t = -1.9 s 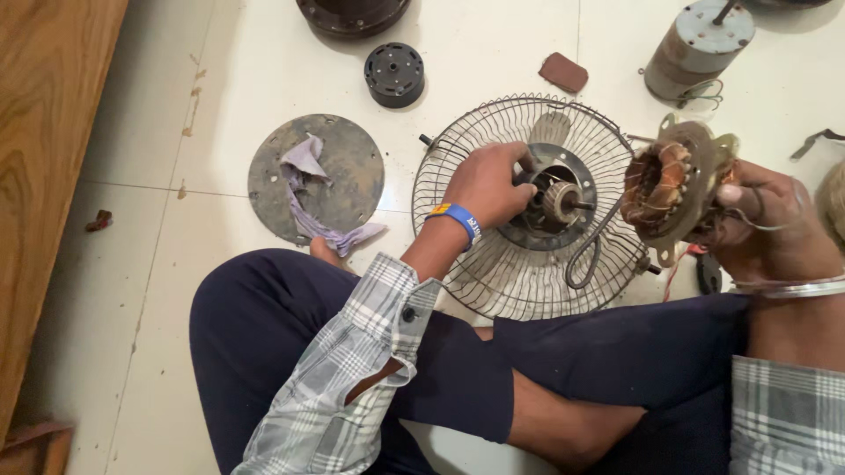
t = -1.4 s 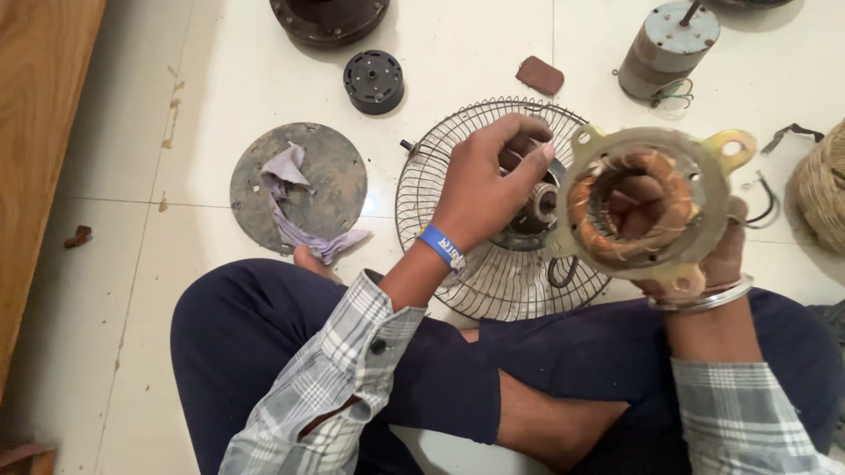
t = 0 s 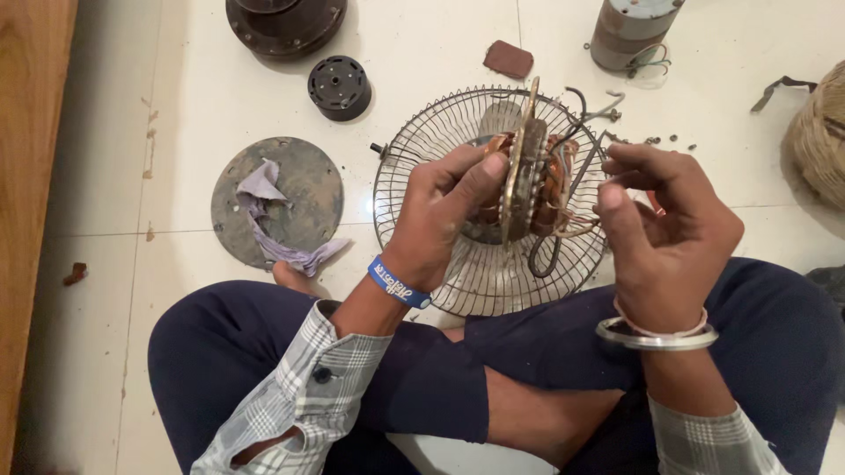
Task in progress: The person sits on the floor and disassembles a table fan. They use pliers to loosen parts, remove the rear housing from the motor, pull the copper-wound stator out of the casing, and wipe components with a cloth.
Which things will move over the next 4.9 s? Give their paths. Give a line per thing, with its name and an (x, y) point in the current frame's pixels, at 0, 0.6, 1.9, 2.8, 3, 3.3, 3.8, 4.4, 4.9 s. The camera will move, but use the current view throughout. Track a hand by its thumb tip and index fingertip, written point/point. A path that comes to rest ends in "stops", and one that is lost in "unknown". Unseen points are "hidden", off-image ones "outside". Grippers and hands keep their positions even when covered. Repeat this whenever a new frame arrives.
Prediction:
copper-wound stator: (531, 175) (532, 178) (543, 175) (525, 160) (519, 154) (525, 159) (548, 192) (519, 210) (530, 229)
left hand: (496, 159)/(522, 161) (501, 164)/(519, 144) (525, 170)/(529, 152) (471, 139)/(505, 154) (456, 132)/(497, 142) (460, 135)/(511, 139) (479, 165)/(527, 161) (475, 162)/(545, 182) (500, 174)/(563, 189)
right hand: (604, 178)/(616, 155) (594, 195)/(605, 197) (573, 192)/(589, 161) (575, 214)/(601, 207) (560, 215)/(586, 204) (526, 232)/(601, 135) (520, 234)/(592, 151) (498, 257)/(572, 171) (618, 232)/(641, 183)

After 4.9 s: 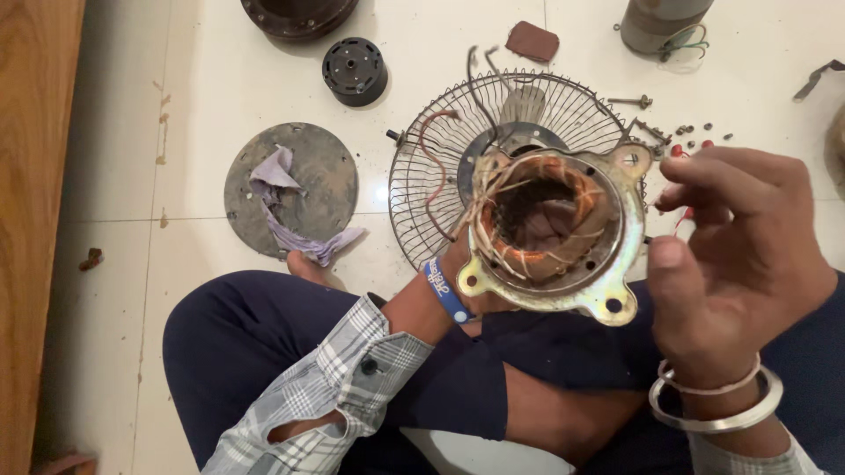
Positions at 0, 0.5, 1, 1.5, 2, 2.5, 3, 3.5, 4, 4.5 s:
copper-wound stator: (552, 222) (553, 226) (539, 185) (553, 185) (589, 180) (600, 179) (597, 166) (602, 179) (595, 172) (550, 120)
left hand: (522, 164)/(589, 181) (504, 184)/(569, 193) (487, 150)/(542, 137) (507, 148)/(538, 135) (585, 194)/(567, 116) (592, 218)/(583, 120) (588, 187)/(572, 140) (587, 236)/(597, 126) (585, 204)/(572, 129) (540, 147)/(522, 77)
right hand: (656, 229)/(680, 176) (623, 225)/(635, 168) (507, 280)/(542, 222) (596, 245)/(560, 227) (739, 158)/(605, 140) (657, 192)/(624, 168) (636, 194)/(610, 183) (696, 166)/(628, 145) (663, 170)/(612, 144) (679, 204)/(631, 264)

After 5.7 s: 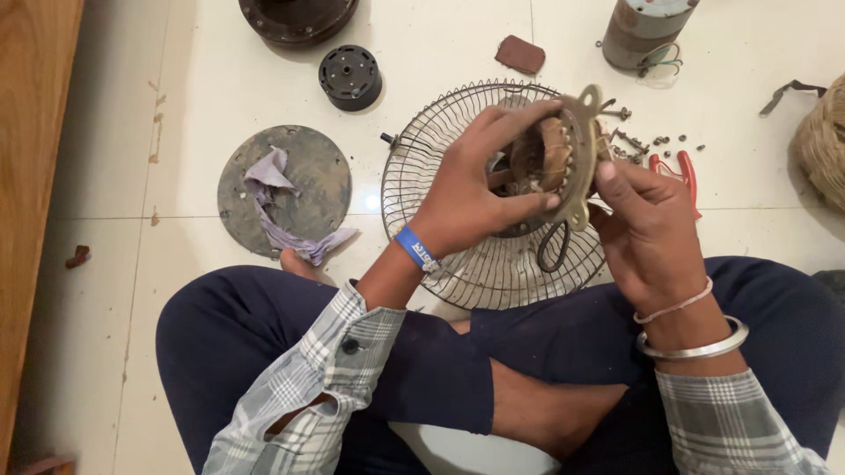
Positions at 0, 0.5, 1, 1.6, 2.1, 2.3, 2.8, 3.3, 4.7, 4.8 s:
copper-wound stator: (568, 157) (621, 100) (503, 22) (452, 25) stops
left hand: (553, 206)/(554, 105) (447, 79)/(451, 66) (424, 71)/(437, 63) (433, 79)/(446, 72) (436, 82)/(447, 76) (445, 82)/(455, 77) (468, 102)/(471, 100) (476, 129)/(475, 120) (493, 158)/(495, 154) (493, 159)/(495, 155)
right hand: (611, 168)/(582, 166) (669, 122)/(636, 98) (506, 16)/(502, 3) (451, 42)/(451, 26) (476, 51)/outside (522, 108)/(536, 32) (517, 211)/(530, 164) (518, 211)/(529, 165) (553, 164)/(546, 152) (553, 163)/(546, 154)

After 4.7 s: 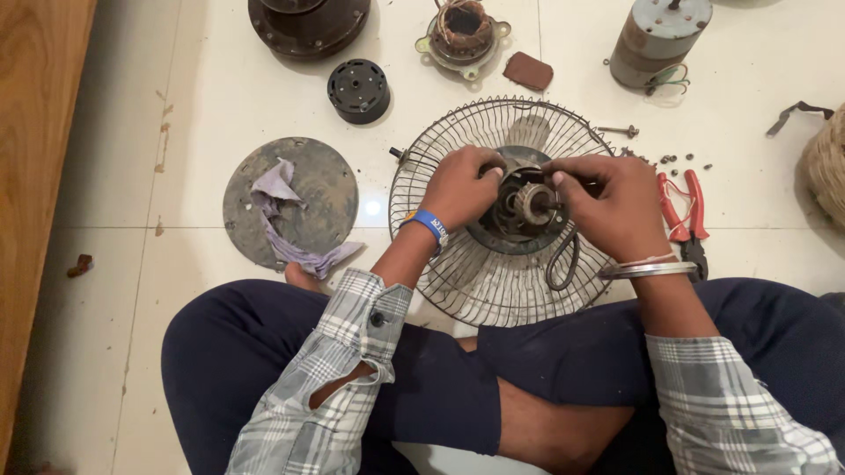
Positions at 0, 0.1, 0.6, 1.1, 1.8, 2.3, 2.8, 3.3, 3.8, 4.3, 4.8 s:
black-handled scissors: (566, 255) (566, 255) (566, 255) (566, 255) (566, 255) (566, 255) (566, 255) (566, 255) (584, 227) (652, 237) (659, 216)
rotor with clear fan blades: (533, 203) (533, 203) (533, 204) (534, 201) (538, 199) (539, 190) (529, 193) (508, 189) stops
left hand: (498, 171)/(500, 167) (498, 172)/(500, 168) (499, 174)/(502, 165) (508, 188)/(506, 164) (513, 183)/(510, 163) (513, 177)/(509, 158) (430, 159)/(404, 148) (442, 147)/(400, 164) (449, 135)/(412, 157) (447, 135)/(408, 154) (442, 131)/(403, 151)
right hand: (559, 179)/(553, 167) (560, 179)/(552, 170) (551, 178)/(551, 169) (522, 214)/(553, 192) (540, 221)/(543, 173) (531, 204)/(553, 170) (521, 210)/(543, 169) (540, 190)/(561, 148) (603, 165)/(642, 166) (668, 162)/(678, 135) (623, 172)/(645, 162)

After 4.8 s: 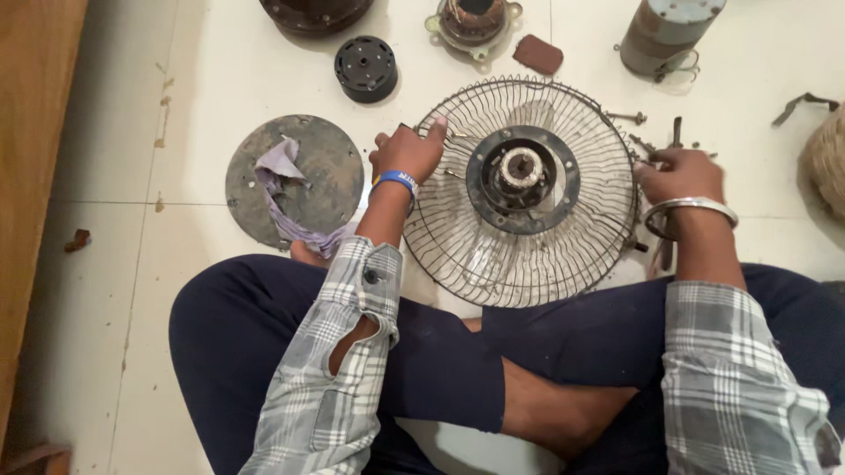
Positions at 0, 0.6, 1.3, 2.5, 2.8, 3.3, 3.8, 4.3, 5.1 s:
round wire fan grille: (522, 189) (527, 177) (655, 82) (621, 42) (558, 46) (306, 9) outside outside (449, 0)
light purple cloth: (280, 194) (280, 194) (280, 194) (280, 194) (280, 194) (280, 194) (293, 207) (447, 223) (566, 227)
left hand: (447, 115)/(407, 134) (441, 76)/(412, 119) outside (392, 2)/outside (341, 36)/outside (104, 43)/outside (149, 48)/outside (252, 48)/outside (296, 52)/outside
right hand: (627, 161)/(649, 152) (653, 127)/(650, 180) (771, 83)/(760, 92) (798, 77)/(826, 30) (813, 88)/(832, 21) (380, 238)/(357, 199) (320, 226)/(321, 227) (486, 190)/(476, 178) (568, 257)/(571, 224)

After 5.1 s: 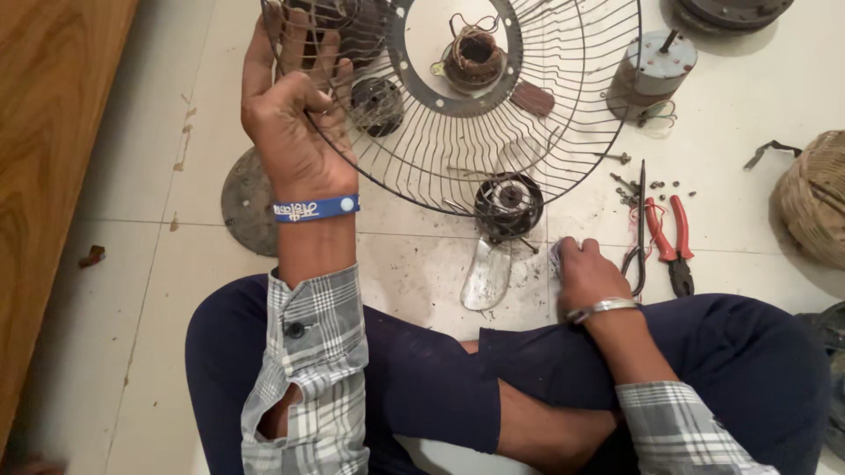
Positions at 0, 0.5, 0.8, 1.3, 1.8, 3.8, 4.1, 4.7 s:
round wire fan grille: (456, 59) (472, 66) (487, 70) (536, 78) (559, 70) (557, 83) (564, 73) (564, 76)
light purple cloth: (558, 256) (620, 223) (670, 195) (545, 154) (402, 107) (440, 5) (468, 180) (442, 159)
left hand: (315, 91)/(270, 5) (336, 98)/(302, 15) (351, 99)/(316, 15) (397, 98)/(370, 5) (384, 106)/(355, 28) (414, 108)/(394, 13) (406, 104)/(383, 9) (414, 113)/(395, 13)
right hand: (561, 285)/(563, 253) (633, 223)/(629, 194) (690, 204)/(682, 175) unknown

